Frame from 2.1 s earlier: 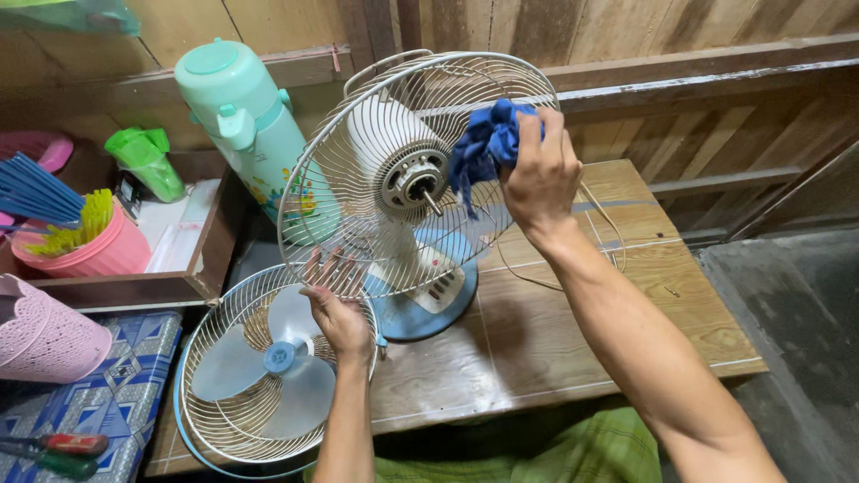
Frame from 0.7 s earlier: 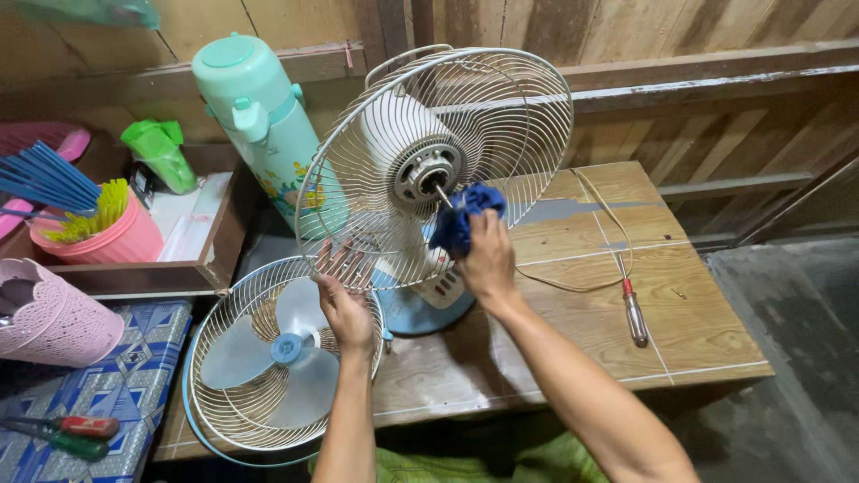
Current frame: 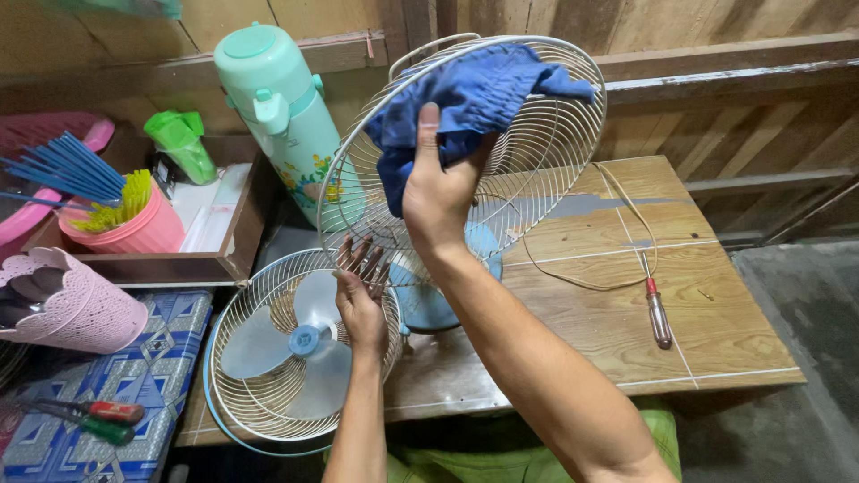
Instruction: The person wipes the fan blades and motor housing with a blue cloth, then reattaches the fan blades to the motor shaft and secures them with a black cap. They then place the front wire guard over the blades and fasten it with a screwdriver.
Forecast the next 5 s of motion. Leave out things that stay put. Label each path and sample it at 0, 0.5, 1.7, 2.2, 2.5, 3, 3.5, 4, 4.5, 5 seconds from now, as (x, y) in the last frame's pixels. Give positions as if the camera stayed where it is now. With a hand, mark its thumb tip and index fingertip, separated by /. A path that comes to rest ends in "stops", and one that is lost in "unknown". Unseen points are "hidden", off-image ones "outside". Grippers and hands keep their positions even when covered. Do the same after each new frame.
blue cloth: (463, 105) (372, 256) (355, 201) (425, 270) (528, 195) (403, 260) (410, 144) (549, 169) (397, 262) (384, 266)
left hand: (337, 273)/(347, 240) (328, 271)/(346, 241) (354, 268)/(360, 254) (341, 270)/(340, 242) (343, 270)/(341, 244) (338, 279)/(350, 246) (346, 273)/(354, 245) (338, 280)/(346, 249) (339, 282)/(349, 251) (328, 284)/(355, 253)
right hand: (423, 121)/(463, 101) (391, 285)/(376, 274) (372, 207)/(366, 173) (448, 279)/(433, 270) (528, 208)/(525, 196) (403, 273)/(409, 251) (447, 115)/(420, 109) (554, 167)/(577, 159) (395, 260)/(411, 238) (408, 292)/(393, 259)

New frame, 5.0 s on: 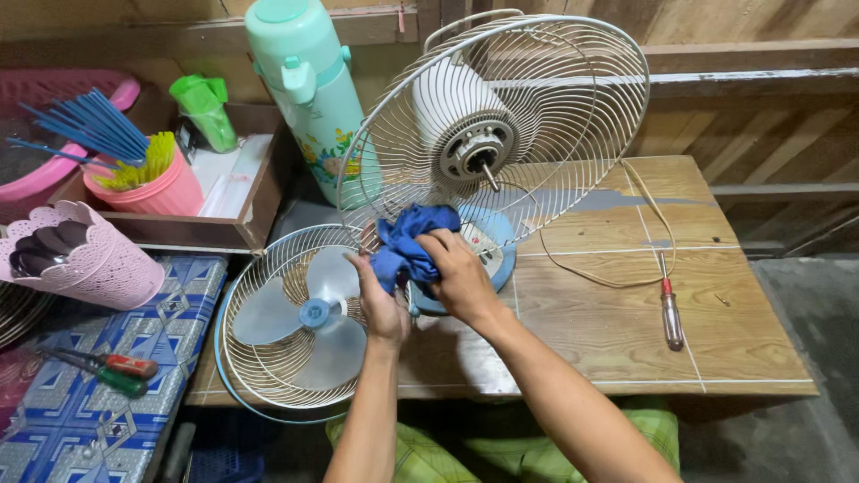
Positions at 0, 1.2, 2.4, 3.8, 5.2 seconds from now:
blue cloth: (408, 244) (474, 322) (575, 324) stops
translucent blue fan blade: (314, 314) (314, 314) (308, 317) (383, 338) (558, 318)
left hand: (350, 258)/(379, 229) (477, 331)/(469, 311) (344, 336)/(292, 326) (402, 347)/(380, 323) (528, 308)/(522, 281)
right hand: (429, 273)/(418, 238) (486, 348)/(487, 311) (394, 334)/(407, 297) (440, 343)/(425, 326) (571, 342)/(571, 315)

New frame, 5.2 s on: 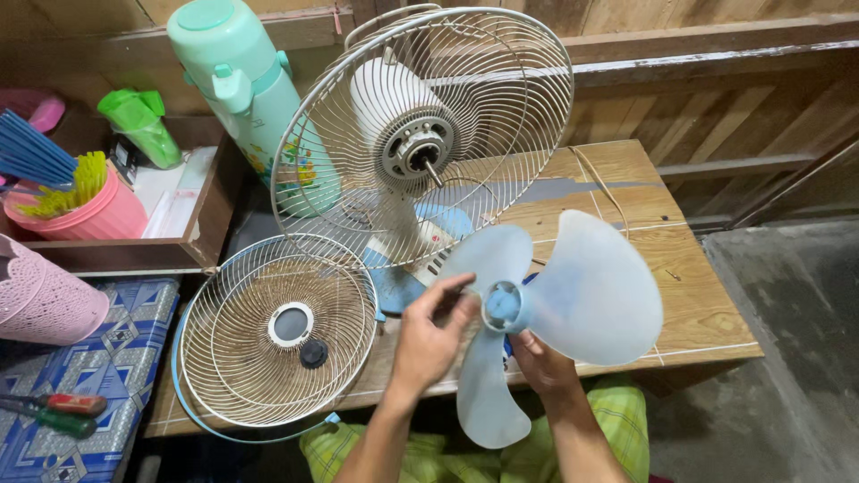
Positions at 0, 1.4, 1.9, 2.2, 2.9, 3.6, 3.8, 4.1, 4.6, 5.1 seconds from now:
translucent blue fan blade: (506, 306) (451, 204) (475, 223) (456, 200) (445, 188) (443, 186) (444, 185) (433, 174) (428, 171) (424, 169)
left hand: (474, 299)/(469, 273) (423, 167)/(438, 175) (426, 168)/(437, 172) (424, 172)/(435, 177) (422, 166)/(435, 158) (325, 244)/(260, 192) (319, 246)/(286, 190) (319, 248)/(289, 194) (327, 253)/(275, 214) (413, 208)/(384, 185)
right hand: (524, 328)/(523, 302) (445, 232)/(473, 194) (468, 242)/(503, 228) (452, 229)/(480, 193) (433, 219)/(469, 173) (435, 218)/(467, 172) (433, 217)/(469, 170) (424, 203)/(457, 159) (418, 204)/(454, 155) (462, 157)/(462, 120)

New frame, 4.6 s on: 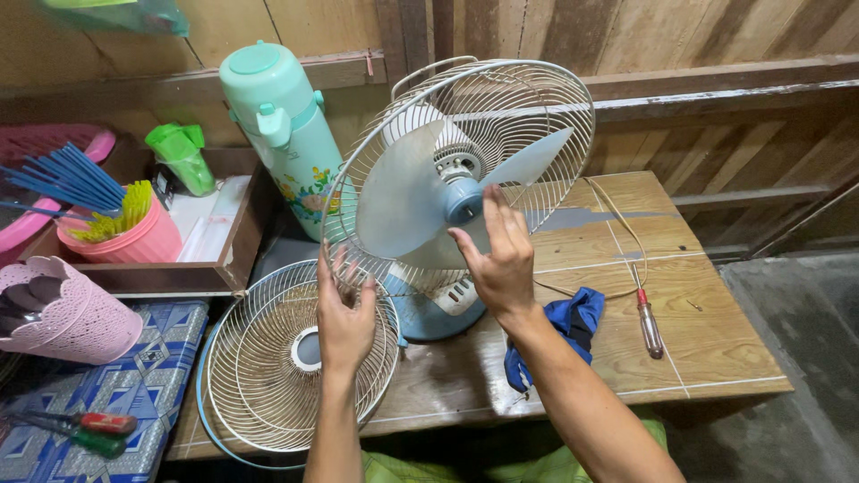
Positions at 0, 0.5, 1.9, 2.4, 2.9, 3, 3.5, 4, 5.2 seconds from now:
black cap: (336, 372) (336, 372) (336, 372) (328, 374) (331, 370) (331, 370) (348, 371) (388, 348) (513, 206)
left hand: (365, 278)/(320, 240) (451, 237)/(424, 216) (399, 336)/(394, 331) (341, 375)/(316, 366) (346, 378)/(320, 364) (346, 377)/(321, 365) (324, 377)/(345, 367) (371, 346)/(398, 356) (450, 212)/(445, 201)
right hand: (452, 233)/(489, 189) (497, 190)/(499, 158) (462, 271)/(471, 230) (448, 273)/(458, 232) (424, 329)/(428, 293) (407, 346)/(409, 311) (346, 392)/(347, 344) (387, 372)/(395, 334) (470, 234)/(494, 206)

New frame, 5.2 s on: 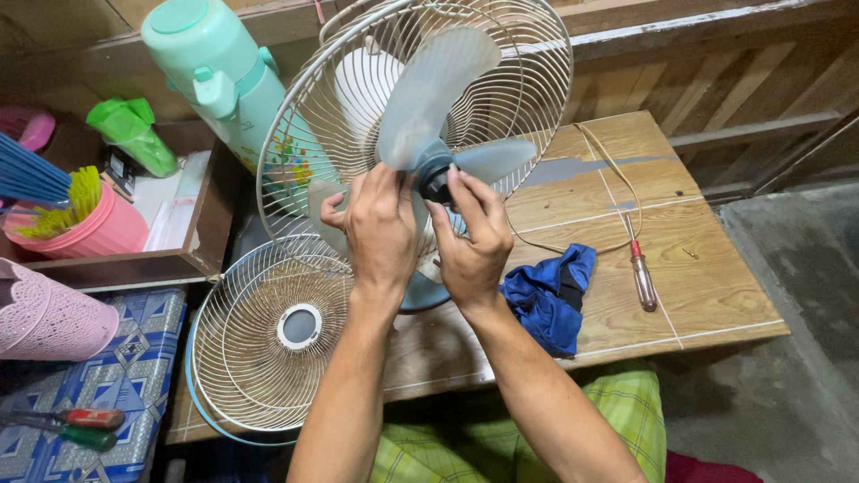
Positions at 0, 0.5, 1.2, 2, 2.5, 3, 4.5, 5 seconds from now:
black cap: (439, 182) (441, 183) (443, 185) (436, 185) (435, 183) (433, 181) stops
left hand: (408, 181)/(402, 168) (409, 182)/(409, 173) (428, 189)/(409, 175) (391, 179)/(393, 173) (391, 180)/(397, 188) (386, 181)/(397, 188) (385, 204)/(403, 192) (392, 207)/(412, 197)
right hand: (431, 205)/(453, 172) (424, 201)/(458, 171) (437, 199)/(458, 175) (424, 206)/(441, 177) (426, 204)/(447, 174) (420, 204)/(432, 180) (424, 215)/(439, 181) (417, 224)/(430, 187)

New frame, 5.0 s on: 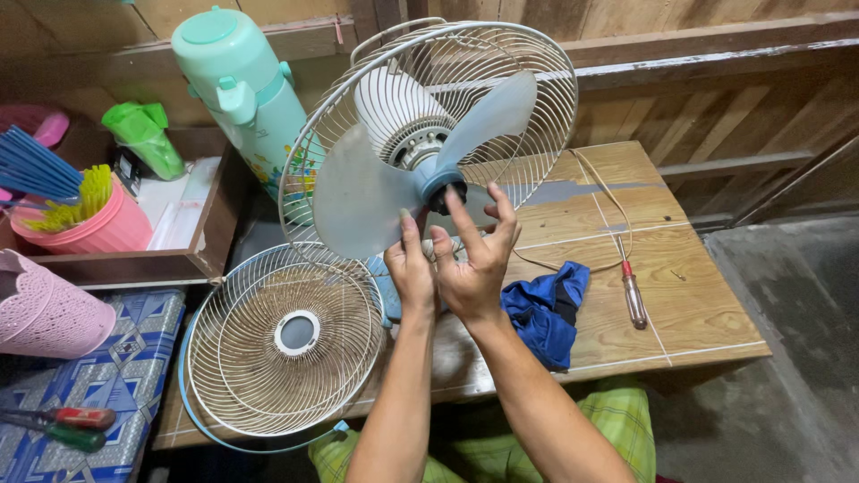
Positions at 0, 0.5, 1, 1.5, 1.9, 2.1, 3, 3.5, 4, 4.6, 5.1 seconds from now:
left hand: (403, 218)/(422, 210) (401, 246)/(433, 273) (409, 183)/(384, 160) (391, 196)/(403, 194) (393, 219)/(416, 223) (416, 235)/(443, 250) (387, 212)/(400, 217) (390, 239)/(423, 270) (404, 188)/(405, 182) (415, 229)/(430, 243) (419, 182)/(405, 172)

